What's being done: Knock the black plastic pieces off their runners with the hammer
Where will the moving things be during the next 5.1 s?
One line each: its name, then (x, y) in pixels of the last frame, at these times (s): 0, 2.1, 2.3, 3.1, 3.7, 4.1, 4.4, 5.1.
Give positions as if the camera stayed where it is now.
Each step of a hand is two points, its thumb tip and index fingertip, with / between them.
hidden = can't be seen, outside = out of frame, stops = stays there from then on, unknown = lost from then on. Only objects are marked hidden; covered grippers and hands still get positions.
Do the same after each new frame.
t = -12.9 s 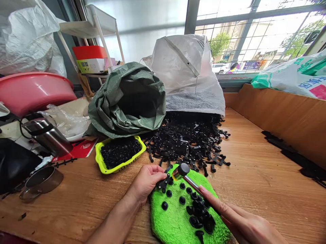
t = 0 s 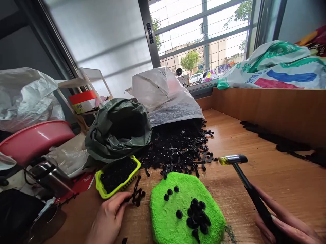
small hammer with yellow tip: hidden hidden hidden (177, 187) (199, 181) (195, 183) (192, 185) (185, 190)
black plastic runner: (137, 194) (158, 197) (157, 199) (157, 198) (158, 186) (160, 183) stops
left hand: (124, 203)/(131, 197) (160, 193)/(155, 195) (161, 193)/(154, 196) (161, 193)/(154, 197) (160, 182)/(153, 186) (162, 179)/(155, 183) stops

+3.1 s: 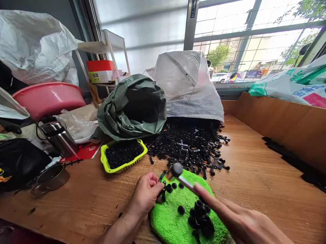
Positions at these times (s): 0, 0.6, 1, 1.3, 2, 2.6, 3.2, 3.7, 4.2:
small hammer with yellow tip: (190, 186) (212, 186) (208, 187) (205, 188) (197, 191) (193, 191) (220, 185) (210, 192) (214, 183)
black plastic runner: (162, 188) (166, 178) (167, 175) (168, 176) (168, 176) (167, 177) (170, 190) stops
left hand: (166, 184)/(158, 186) (170, 175)/(161, 176) (172, 172)/(162, 173) (171, 173)/(162, 173) (170, 172)/(163, 173) (170, 174)/(163, 175) (177, 182)/(179, 182) (177, 181)/(178, 185) (177, 182)/(178, 185)
right hand: (223, 219)/(198, 188) (237, 214)/(217, 187) unknown

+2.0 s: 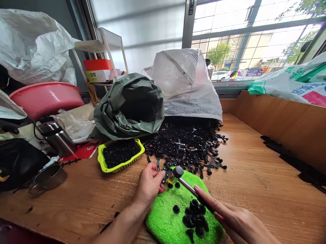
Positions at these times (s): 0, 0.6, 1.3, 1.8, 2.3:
small hammer with yellow tip: (192, 190) (188, 189) (215, 184) (205, 190) (208, 182)
black plastic runner: (164, 174) (163, 176) (165, 189) stops
left hand: (166, 170)/(159, 172) (166, 173)/(159, 173) (172, 180)/(174, 181) (172, 180)/(174, 183) (172, 181)/(174, 183)
right hand: (218, 213)/(199, 187) (228, 217)/(198, 186) (240, 210)/(220, 184) (229, 220)/(214, 190) (239, 215)/(212, 184)

